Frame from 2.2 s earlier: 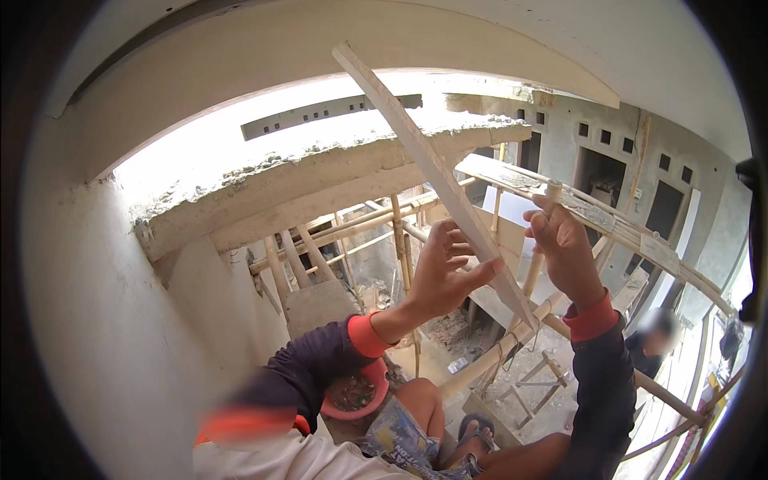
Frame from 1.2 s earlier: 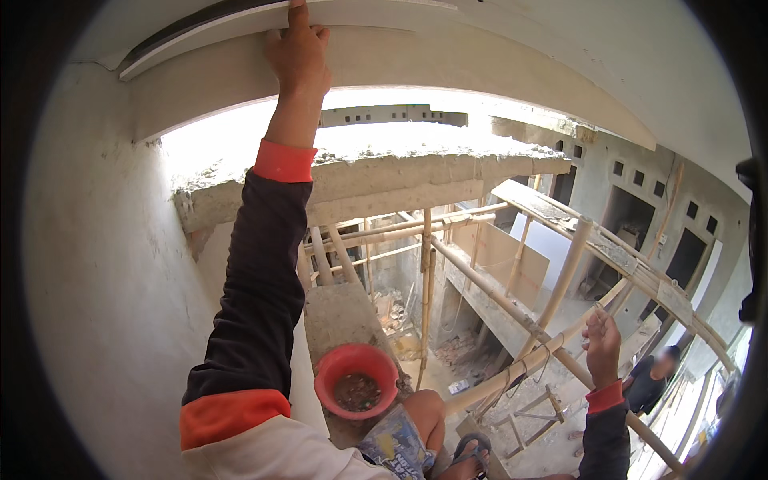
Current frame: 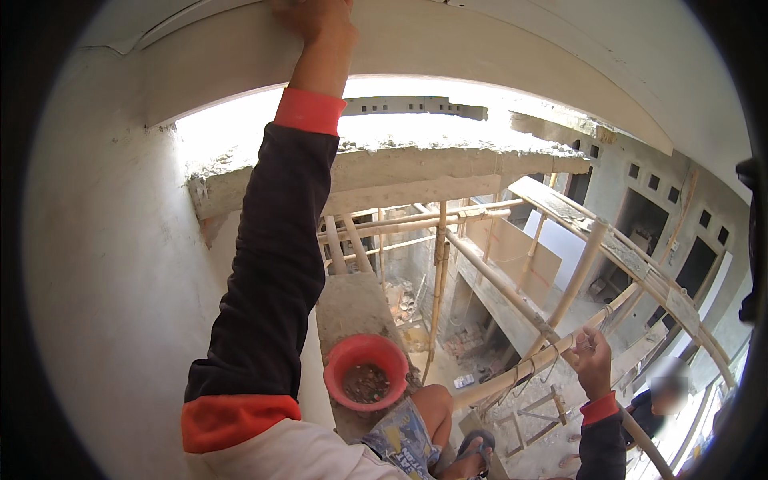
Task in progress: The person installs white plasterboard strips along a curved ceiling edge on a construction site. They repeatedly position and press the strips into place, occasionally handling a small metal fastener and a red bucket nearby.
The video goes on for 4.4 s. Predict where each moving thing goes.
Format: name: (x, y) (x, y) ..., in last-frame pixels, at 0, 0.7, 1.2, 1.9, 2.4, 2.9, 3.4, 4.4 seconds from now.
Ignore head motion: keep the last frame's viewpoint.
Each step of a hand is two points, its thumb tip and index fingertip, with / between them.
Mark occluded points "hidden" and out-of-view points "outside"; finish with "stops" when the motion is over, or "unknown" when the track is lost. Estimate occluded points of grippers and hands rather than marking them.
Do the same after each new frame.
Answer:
tapered white plasterboard strip: (228, 4) outside outside outside outside outside outside outside

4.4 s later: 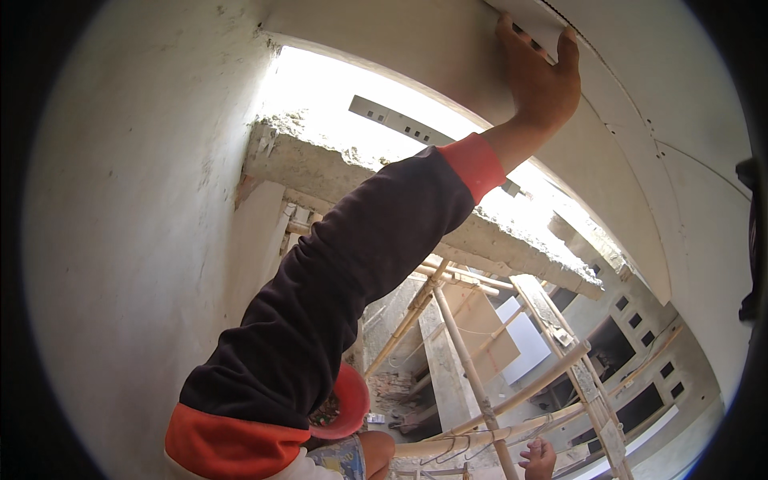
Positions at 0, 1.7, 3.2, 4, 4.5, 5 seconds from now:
tapered white plasterboard strip: (536, 24) (585, 381) (538, 394) (531, 406) (548, 380) (568, 245)
left hand: (570, 37)/(508, 15) (566, 381)/(568, 368) (546, 358)/(543, 360) (545, 358)/(542, 365) (561, 375)/(543, 361) (594, 328)/(573, 267)
right hand: (536, 442)/(530, 443) (511, 448)/(512, 435) (516, 449)/(508, 437) (531, 447)/(516, 434) (511, 448)/(510, 440) (551, 441)/(583, 425)

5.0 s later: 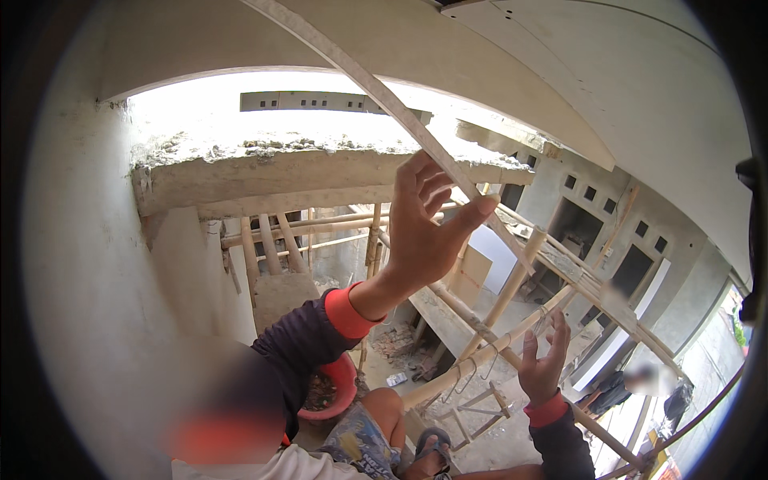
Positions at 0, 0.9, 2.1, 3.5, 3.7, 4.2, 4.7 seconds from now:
tapered white plasterboard strip: (420, 134) outside hidden outside outside outside outside
left hand: (490, 205)/(442, 154) outside outside outside outside outside outside
right hand: (529, 335)/(556, 309) (516, 339)/(534, 314) (510, 347)/(528, 322) stops

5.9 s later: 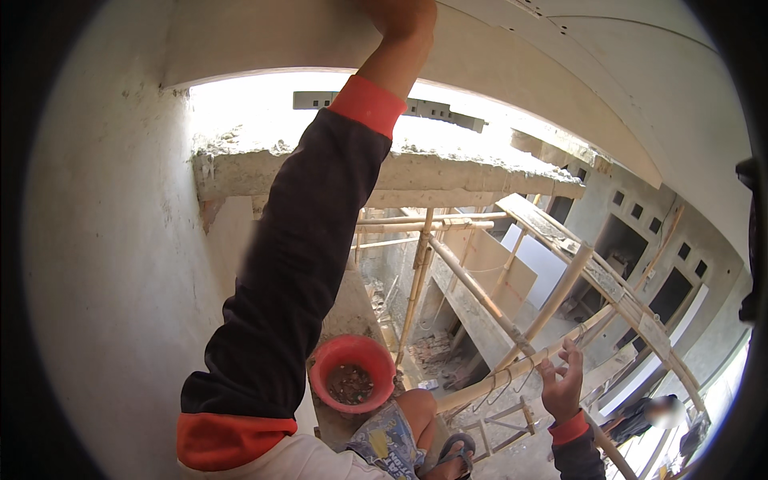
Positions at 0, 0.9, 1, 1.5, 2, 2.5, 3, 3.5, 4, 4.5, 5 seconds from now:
tapered white plasterboard strip: (462, 5) outside outside outside (405, 64) (441, 145) (455, 149) (550, 263) (513, 263) (440, 168) (451, 236)
left hand: outside outside outside outside (443, 76)/(435, 79) (486, 179)/(482, 168) (481, 192)/(482, 187) (544, 266)/(535, 274) (458, 256)/(485, 245) (443, 210)/(399, 114) (478, 258)/(503, 214)
right hand: (546, 363)/(566, 339) (544, 363)/(562, 339) (545, 363)/(562, 339) (541, 365)/(559, 340) (525, 347)/(541, 301) (536, 63)/(514, 13) (531, 99)/(524, 51) (536, 333)/(537, 310) (557, 273)/(544, 261) (506, 186)/(481, 186) (537, 183)/(505, 181)

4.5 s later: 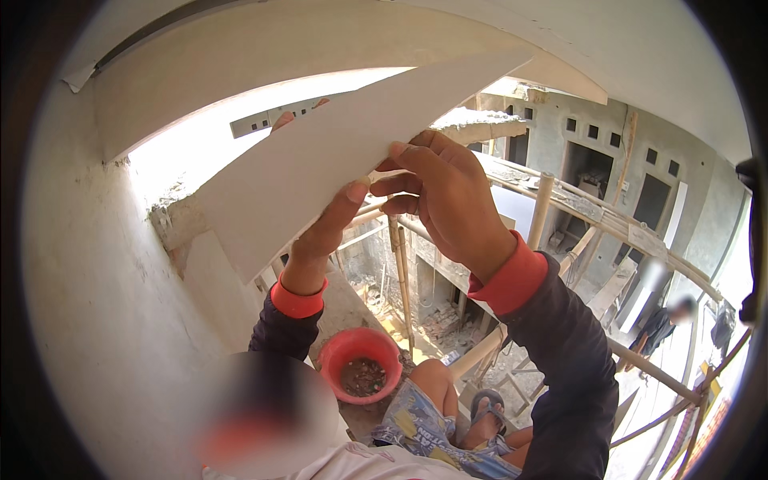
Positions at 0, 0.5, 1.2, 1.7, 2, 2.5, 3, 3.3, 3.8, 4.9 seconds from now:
tapered white plasterboard strip: (342, 146) (378, 203) (508, 197) (458, 183) (378, 105) (301, 35) (131, 55) (121, 58) outside outside
left hand: (354, 181)/(298, 114) (409, 214)/(413, 165) (487, 246)/(501, 192) (404, 140)/(419, 129) (304, 91)/(315, 75) (250, 25)/(257, 21) outside outside outside/(229, 9) outside
right hand: (403, 140)/(389, 148) (443, 128)/(418, 137) (554, 178)/(496, 165) (523, 184)/(454, 193) (568, 174)/(517, 164) (450, 30)/(444, 41) (427, 55)/(459, 61) (470, 128)/(487, 124) (496, 185)/(501, 177) (516, 179)/(515, 169)

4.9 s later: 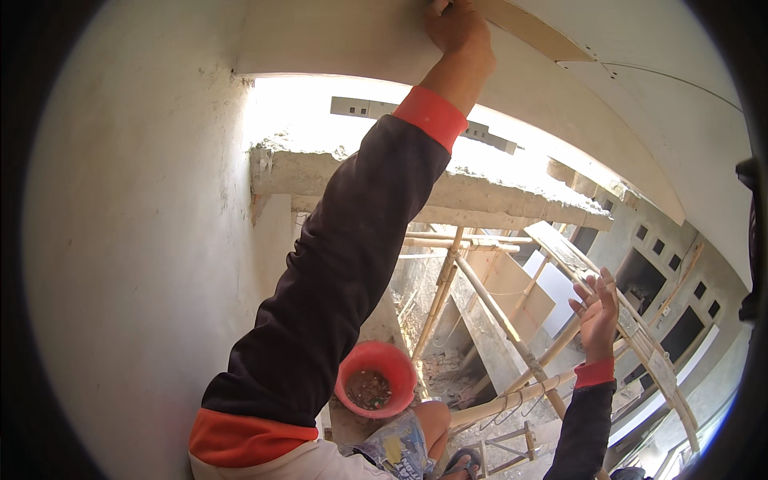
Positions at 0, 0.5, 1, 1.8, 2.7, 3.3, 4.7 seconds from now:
tapered white plasterboard strip: (492, 12) hidden hidden (538, 392) (511, 414) stops
right hand: (603, 279)/(600, 267) (592, 306)/(602, 294) (584, 359)/(599, 342) (590, 377)/(590, 358) (551, 384)/(556, 377) stops

